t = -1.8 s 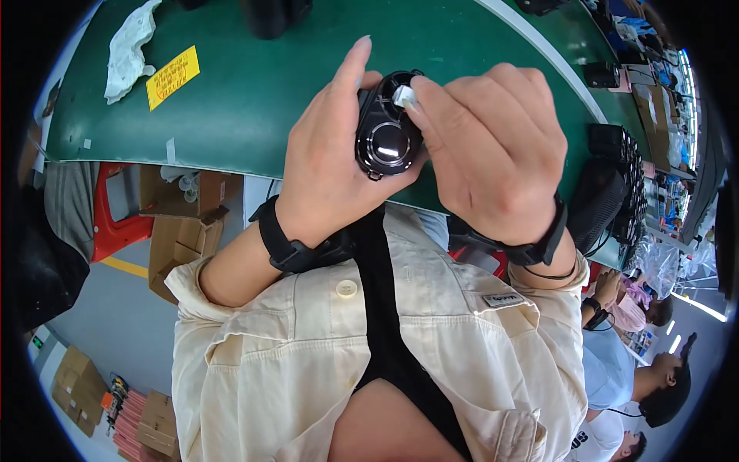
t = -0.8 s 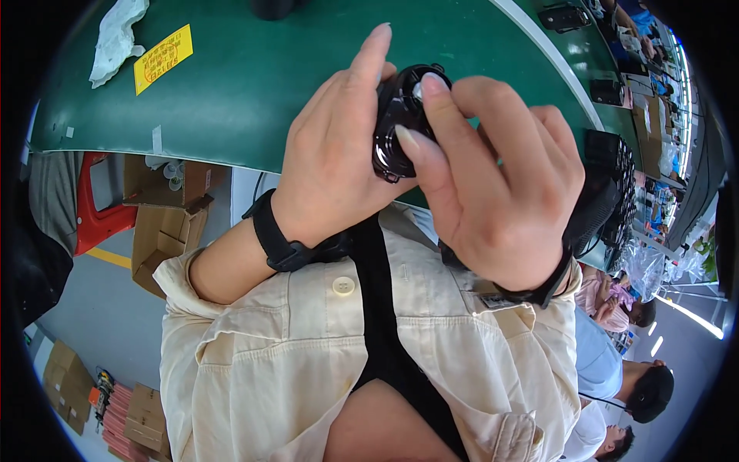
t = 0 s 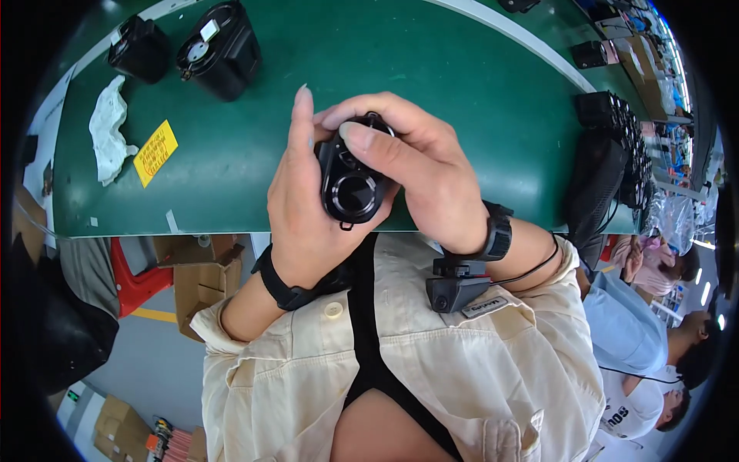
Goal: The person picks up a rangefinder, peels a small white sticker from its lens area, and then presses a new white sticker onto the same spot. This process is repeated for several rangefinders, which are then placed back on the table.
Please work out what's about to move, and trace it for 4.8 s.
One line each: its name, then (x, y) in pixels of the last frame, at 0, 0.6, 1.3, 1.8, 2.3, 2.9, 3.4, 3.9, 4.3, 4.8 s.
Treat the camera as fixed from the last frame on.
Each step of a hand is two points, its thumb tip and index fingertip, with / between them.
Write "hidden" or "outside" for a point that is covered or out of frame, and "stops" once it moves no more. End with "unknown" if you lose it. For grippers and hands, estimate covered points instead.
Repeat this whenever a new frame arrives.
black rangefinder: (353, 173) (347, 183) (346, 174) (373, 76) outside (566, 14) stops
black rangefinder: hidden hidden hidden hidden hidden outside (385, 160) (398, 171) (373, 141) (349, 145)
small white sticker: (366, 144) (370, 150) (378, 87) (384, 42) hidden hidden hidden hidden hidden hidden
small white sticker: hidden hidden hidden hidden hidden outside (423, 133) (417, 122) (411, 113) (422, 133)
left hand: (384, 186)/(307, 90) (382, 188)/(292, 95) (380, 189)/(287, 96) (399, 133)/(288, 17) (333, 131)/(237, 64) (288, 130)/(179, 101) (401, 225)/(336, 63) (415, 215)/(351, 83) (387, 160)/(297, 76) (345, 152)/(268, 95)
right hand: (356, 135)/(323, 115) (356, 165)/(320, 117) (371, 145)/(321, 128) (365, 38)/(343, 22) outside outside (436, 206)/(319, 111) (433, 154)/(433, 126) (396, 111)/(405, 106) (344, 102)/(316, 91)

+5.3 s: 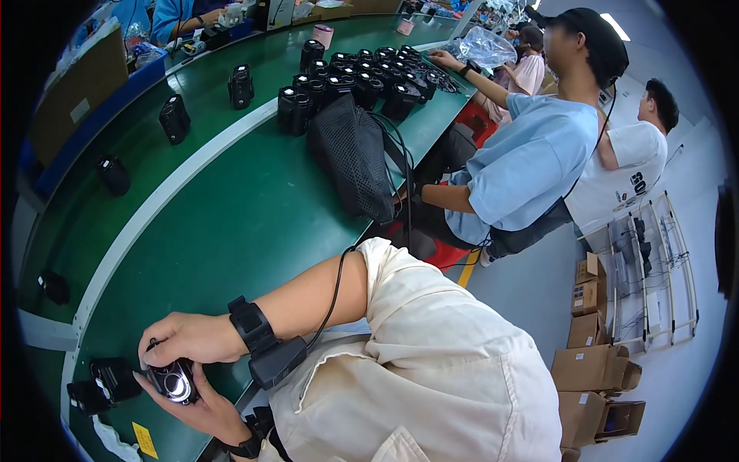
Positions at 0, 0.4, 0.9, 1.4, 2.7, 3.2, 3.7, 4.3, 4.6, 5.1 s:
black rangefinder: (172, 377) (187, 391) (180, 396) (176, 397) (192, 401) (202, 408) (199, 406) (180, 396) (177, 398) (184, 398)
small white sticker: (166, 386) (174, 384) (158, 393) (162, 393) (180, 397) (201, 408) (195, 405) (165, 389) (161, 389) (167, 386)
left hand: (188, 365)/(138, 372) (223, 362)/(145, 371) (221, 359)/(141, 372) (218, 355)/(137, 373) (223, 366)/(143, 384) (227, 372)/(150, 402) (235, 376)/(147, 399) (217, 368)/(134, 383) (210, 375)/(141, 388) (223, 380)/(169, 390)
right hand: (150, 362)/(149, 371) (171, 374)/(166, 388) (173, 376)/(162, 381) (171, 371)/(153, 371) (198, 394)/(158, 387) (216, 410)/(163, 402) (226, 418)/(155, 397) (219, 419)/(151, 367) (217, 419)/(152, 364) (231, 422)/(156, 365)

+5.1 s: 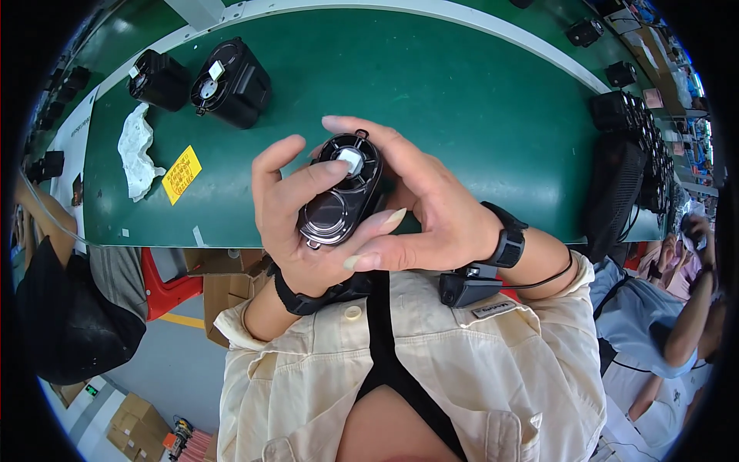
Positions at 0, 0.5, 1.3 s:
black rangefinder: (341, 191) (330, 198) (331, 227)
small white sticker: (350, 161) (322, 157) (319, 179)
left hand: (396, 218)/(335, 165) (334, 210)/(291, 157) (267, 243)/(299, 169)
right hand: (361, 269)/(336, 121) (355, 280)/(334, 117) (358, 298)/(335, 134)

